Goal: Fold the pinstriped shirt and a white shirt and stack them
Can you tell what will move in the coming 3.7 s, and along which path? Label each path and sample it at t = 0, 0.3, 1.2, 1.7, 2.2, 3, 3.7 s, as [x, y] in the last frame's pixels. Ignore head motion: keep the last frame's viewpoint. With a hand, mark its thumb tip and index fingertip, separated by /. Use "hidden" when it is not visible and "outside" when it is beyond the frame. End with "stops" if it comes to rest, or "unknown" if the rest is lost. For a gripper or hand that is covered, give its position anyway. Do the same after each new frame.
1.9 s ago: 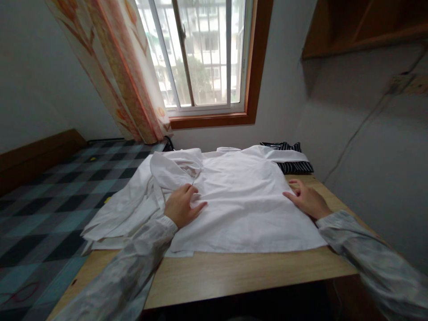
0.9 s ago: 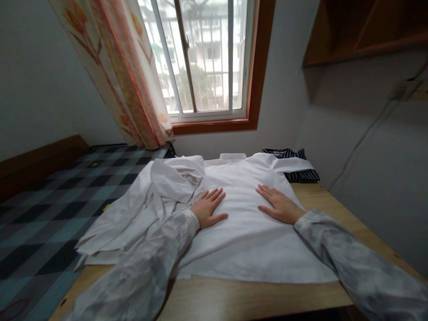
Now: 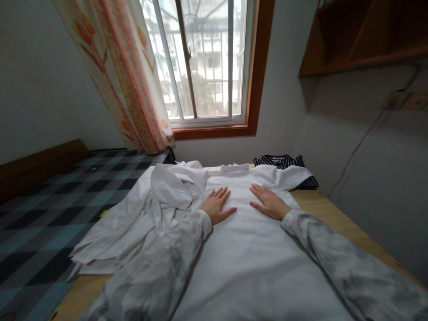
left hand: [237, 209]/[232, 192] [236, 219]/[231, 198] [230, 200]/[220, 185] [215, 188]/[208, 181] [167, 178]/[160, 178] [219, 184]/[223, 180] [203, 199]/[198, 200]
right hand: [250, 202]/[248, 188] [253, 211]/[251, 194] [250, 193]/[249, 181] [262, 186]/[264, 175] [263, 186]/[264, 176] [262, 186]/[263, 177] [249, 204]/[245, 203]

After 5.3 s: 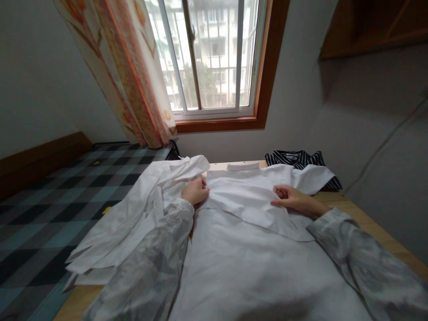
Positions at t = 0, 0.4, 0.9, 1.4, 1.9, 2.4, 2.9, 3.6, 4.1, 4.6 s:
left hand: [207, 189]/[206, 187] [211, 180]/[208, 182] [207, 169]/[205, 170] [209, 168]/[209, 170] [213, 200]/[209, 190] [196, 194]/[194, 197] [205, 199]/[206, 200] [220, 204]/[218, 205] [216, 183]/[208, 178] [212, 168]/[213, 169]

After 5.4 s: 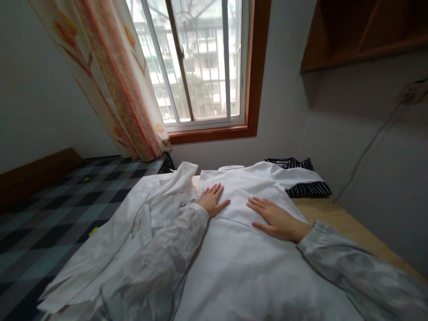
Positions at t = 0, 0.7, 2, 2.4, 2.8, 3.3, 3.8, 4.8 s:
left hand: [230, 201]/[225, 187] [218, 190]/[208, 182] [225, 207]/[220, 192] [218, 203]/[219, 195] [207, 192]/[204, 178] [216, 201]/[211, 191] [207, 195]/[199, 199] [209, 192]/[201, 192]
right hand: [253, 222]/[245, 203] [293, 242]/[282, 216] unknown

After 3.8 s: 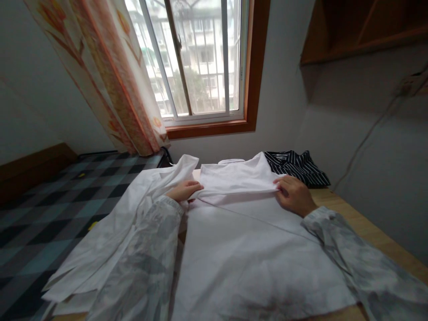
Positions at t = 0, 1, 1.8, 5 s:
left hand: [208, 187]/[200, 192] [210, 185]/[201, 185] [205, 186]/[200, 189] [207, 173]/[203, 168]
right hand: [281, 192]/[277, 192] [283, 172]/[283, 177] [271, 169]/[269, 174] [267, 163]/[274, 162]

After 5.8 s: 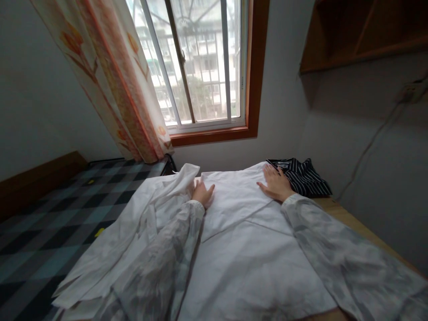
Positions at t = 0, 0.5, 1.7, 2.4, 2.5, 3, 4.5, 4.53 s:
right hand: [258, 182]/[262, 170] [247, 200]/[246, 185] [286, 185]/[282, 181] [290, 181]/[290, 179] [291, 182]/[290, 180] [283, 186]/[277, 181] [275, 180]/[283, 186] [275, 179]/[284, 187]

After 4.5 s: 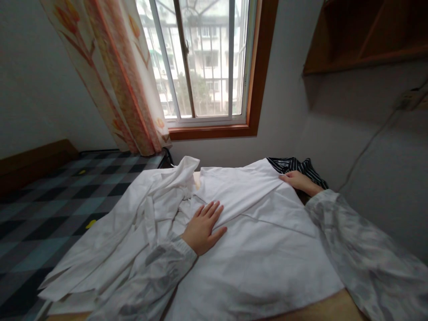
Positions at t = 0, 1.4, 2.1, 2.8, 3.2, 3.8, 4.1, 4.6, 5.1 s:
white long-sleeved shirt: [249, 221] [248, 222] [258, 223] [262, 220] [259, 224] [257, 212] [258, 206] stops
right hand: [275, 177]/[282, 185] [234, 217]/[231, 200] [245, 198]/[239, 196] [238, 193]/[241, 190] [235, 195]/[237, 186] [233, 198]/[234, 185] [233, 192]/[234, 181] [233, 186]/[235, 184] [229, 198]/[233, 199]

